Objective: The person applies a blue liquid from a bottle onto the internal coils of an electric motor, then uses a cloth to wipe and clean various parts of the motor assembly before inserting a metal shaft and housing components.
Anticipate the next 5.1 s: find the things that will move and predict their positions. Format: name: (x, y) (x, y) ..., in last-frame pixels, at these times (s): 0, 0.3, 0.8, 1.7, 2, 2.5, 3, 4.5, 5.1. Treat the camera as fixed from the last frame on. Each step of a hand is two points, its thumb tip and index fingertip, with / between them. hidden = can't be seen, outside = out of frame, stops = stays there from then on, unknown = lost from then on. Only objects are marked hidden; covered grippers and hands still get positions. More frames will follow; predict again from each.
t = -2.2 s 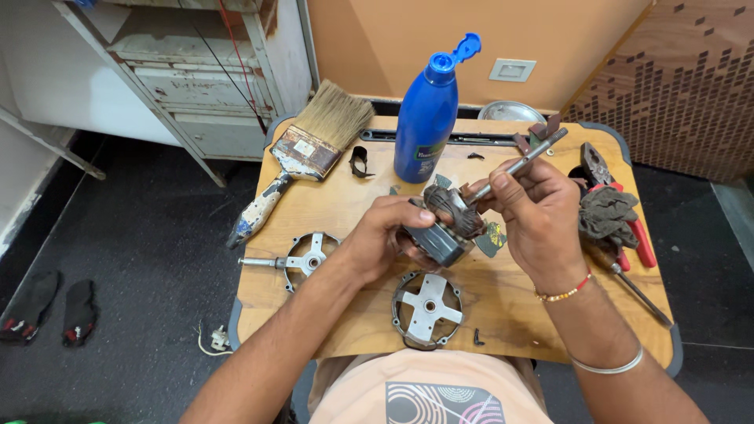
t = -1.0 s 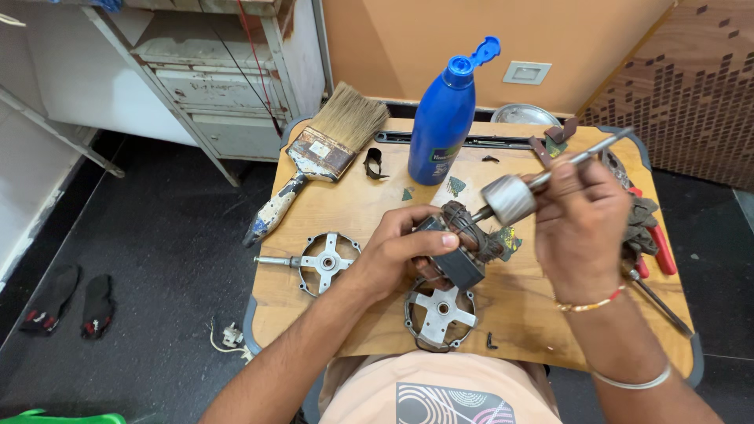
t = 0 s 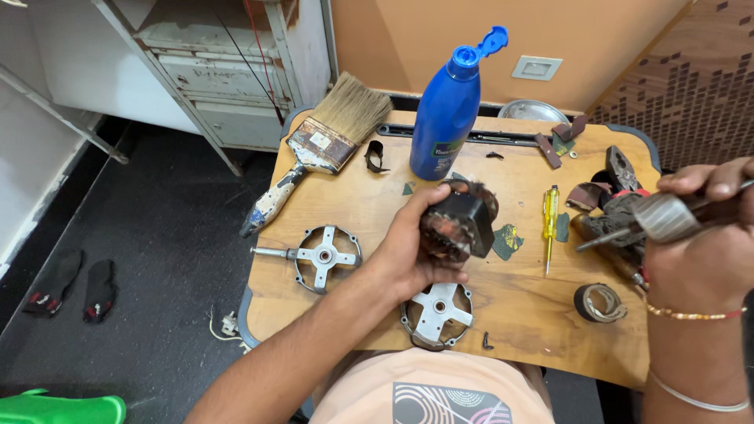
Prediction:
motor stator with copper coils: (458, 223) (465, 218) (466, 205) (457, 202) (453, 199) (458, 203) (453, 204) (412, 175) (440, 215)
rotor with metal shaft: (669, 217) (635, 222) (593, 225) (528, 207) (521, 209) (517, 210) (514, 210) (503, 218) (659, 146)
left hand: (437, 191)/(465, 205) (443, 186)/(478, 215) (452, 201)/(477, 200) (464, 216)/(478, 207) (464, 215)/(466, 197) (469, 218)/(463, 198) (465, 224)/(456, 193) (426, 195)/(406, 172) (448, 231)/(433, 207)
right hand: (746, 180)/(719, 193) (740, 184)/(705, 197) (705, 225)/(664, 229) (583, 206)/(561, 199) (560, 214)/(551, 207) (549, 206)/(543, 204) (539, 209)/(537, 203) (542, 238)/(547, 253) (676, 166)/(672, 183)

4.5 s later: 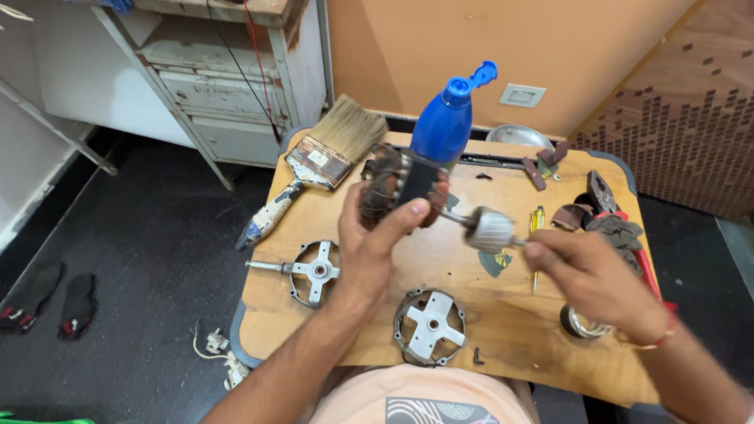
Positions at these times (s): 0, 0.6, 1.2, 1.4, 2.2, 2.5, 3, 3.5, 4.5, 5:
motor stator with copper coils: (406, 188) (432, 227) (446, 231) (447, 229) (433, 237) (437, 233) (437, 233) (436, 235) (441, 239) (441, 239)
rotor with metal shaft: (491, 231) (636, 166) (616, 171) stops
silver motor end housing: (430, 326) (430, 326) (430, 326) (430, 326) (430, 326) (430, 326) (424, 328) (510, 284) (548, 254) (511, 281)
left hand: (420, 208)/(400, 186) (440, 243)/(425, 220) (458, 239)/(446, 243) (457, 226)/(447, 244) (430, 242)/(391, 222) (363, 256)/(350, 230) (425, 273)/(401, 218) (437, 276)/(406, 208) (407, 253)/(409, 199) (519, 308)/(508, 289)
right hand: (529, 251)/(534, 265) (651, 185)/(648, 201) (620, 195)/(634, 201) (618, 195)/(642, 207) unknown

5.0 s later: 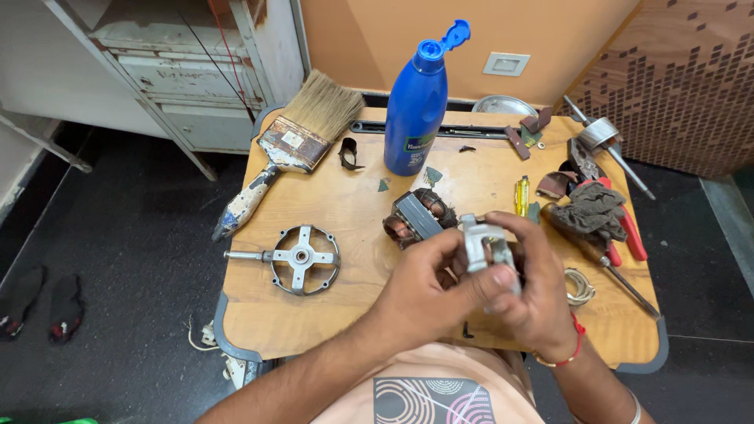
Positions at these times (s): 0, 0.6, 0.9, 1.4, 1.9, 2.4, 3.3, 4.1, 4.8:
motor stator with copper coils: (418, 218) (418, 218) (418, 218) (418, 218) (418, 218) (418, 218) (437, 240) (432, 244) (431, 253)
silver motor end housing: (488, 256) (456, 232) (452, 223) (437, 202) (453, 212) (537, 230) (491, 237) (476, 244) (480, 251)
thin black string: hidden hidden (493, 239) (490, 200) (488, 158) (477, 160) stops
left hand: (504, 283)/(494, 264) (438, 240)/(447, 236) (424, 222)/(437, 234) (437, 210)/(440, 218) (443, 228)/(452, 227) (484, 283)/(438, 188) (458, 289)/(425, 202) (460, 295)/(440, 208) (458, 304)/(444, 205)
right hand: (503, 298)/(495, 218) (501, 261)/(521, 265) (506, 245)/(489, 259) (569, 230)/(545, 231) (519, 203)/(522, 139) (502, 278)/(532, 180) (483, 294)/(476, 191) (470, 315)/(462, 195) (471, 321)/(461, 203)

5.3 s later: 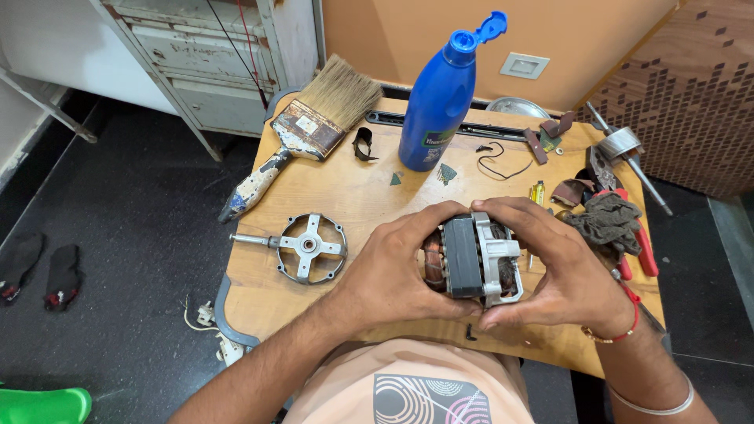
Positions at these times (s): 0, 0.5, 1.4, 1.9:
motor stator with copper coils: (457, 256) (456, 256) (436, 253) (432, 254)
silver motor end housing: (497, 258) (493, 260) (485, 254) (482, 256)
left hand: (473, 315)/(468, 210) (472, 326)/(466, 214) (466, 328)/(454, 205) (466, 329)/(447, 210)
right hand: (485, 331)/(480, 208) (487, 339)/(480, 211) (505, 345)/(518, 184) (469, 333)/(498, 193)

